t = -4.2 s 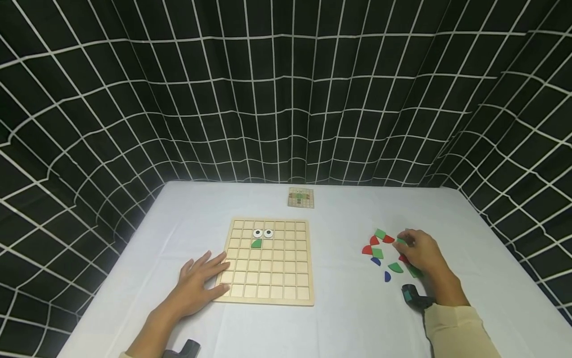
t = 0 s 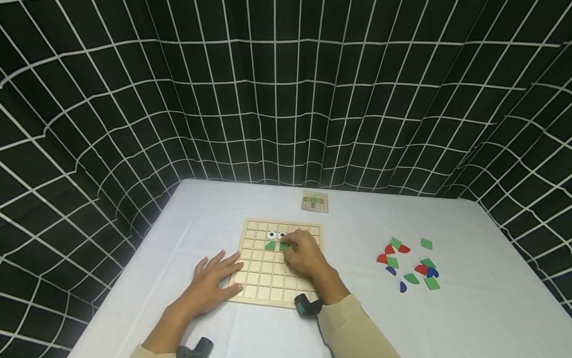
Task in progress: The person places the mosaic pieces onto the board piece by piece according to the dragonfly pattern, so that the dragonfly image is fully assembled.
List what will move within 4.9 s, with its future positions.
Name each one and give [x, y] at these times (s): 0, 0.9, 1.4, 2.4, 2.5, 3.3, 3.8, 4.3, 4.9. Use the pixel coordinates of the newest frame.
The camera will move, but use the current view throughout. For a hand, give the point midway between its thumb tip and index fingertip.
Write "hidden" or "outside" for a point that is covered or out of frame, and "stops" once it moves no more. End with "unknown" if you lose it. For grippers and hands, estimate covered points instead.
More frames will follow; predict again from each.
green quarter-circle piece: [411, 278] [411, 278] [411, 278] [411, 278] [411, 278] [409, 275] [406, 274] [400, 275] [399, 277]
right hand: [289, 246] [290, 237] [316, 227] [408, 248] [414, 253] [414, 274] [415, 273] [405, 276] [406, 278]

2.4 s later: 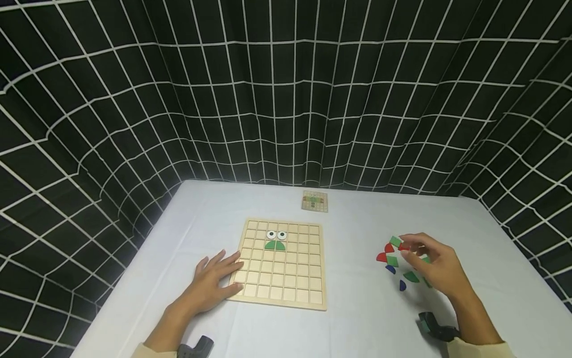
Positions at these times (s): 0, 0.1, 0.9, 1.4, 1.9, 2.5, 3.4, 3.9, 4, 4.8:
green quarter-circle piece: [411, 276] [411, 276] [409, 273] [406, 272] [399, 273] [398, 276] [403, 271] [405, 270] stops
right hand: [406, 246] [412, 251] [413, 272] [415, 272] [405, 275] [405, 277] [409, 271] stops

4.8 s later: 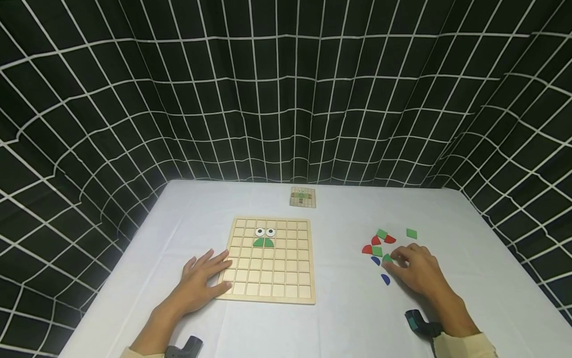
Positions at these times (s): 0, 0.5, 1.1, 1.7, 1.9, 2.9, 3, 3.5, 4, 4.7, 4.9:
green quarter-circle piece: [388, 259] [388, 258] [387, 256] [351, 244] [328, 244] [263, 240] [261, 241] [257, 250] stops
right hand: [395, 262] [395, 260] [395, 260] [358, 249] [336, 248] [270, 243] [268, 243] [263, 252] [262, 253] [273, 236] [290, 229]

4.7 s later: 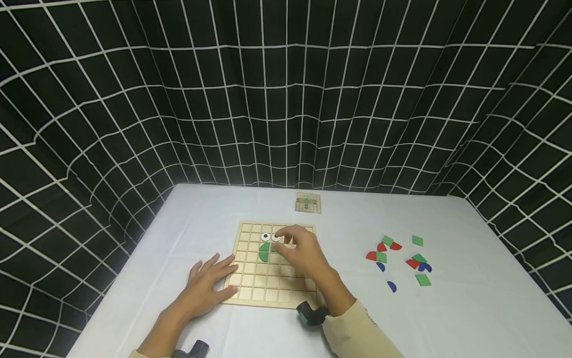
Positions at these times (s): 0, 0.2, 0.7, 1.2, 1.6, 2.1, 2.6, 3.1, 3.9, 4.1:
right hand: [280, 240] [297, 233] [363, 225] [425, 233] [432, 250] [426, 255] [428, 258] [424, 260] [419, 253] [416, 253]

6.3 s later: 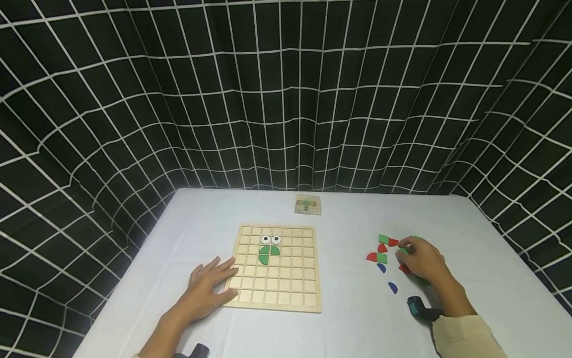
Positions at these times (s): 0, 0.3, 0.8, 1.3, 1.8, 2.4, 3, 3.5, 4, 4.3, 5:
green quarter-circle piece: [405, 250] [401, 251] [403, 250] [402, 245] [376, 245] [329, 247] [290, 251] [273, 255] stops
right hand: [407, 252] [411, 256] [407, 252] [403, 243] [377, 243] [330, 247] [290, 251] [273, 255] [274, 256] [281, 255] [283, 255]

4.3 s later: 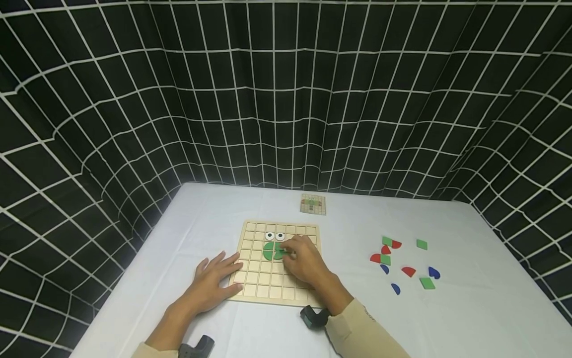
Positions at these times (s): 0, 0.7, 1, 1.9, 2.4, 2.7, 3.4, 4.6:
green square piece: [386, 260] [386, 260] [386, 260] [386, 260] [386, 260] [386, 260] [386, 260] [377, 241]
right hand: [287, 252] [288, 253] [291, 254] [342, 230] [394, 238] [401, 246] [395, 262] [387, 245]

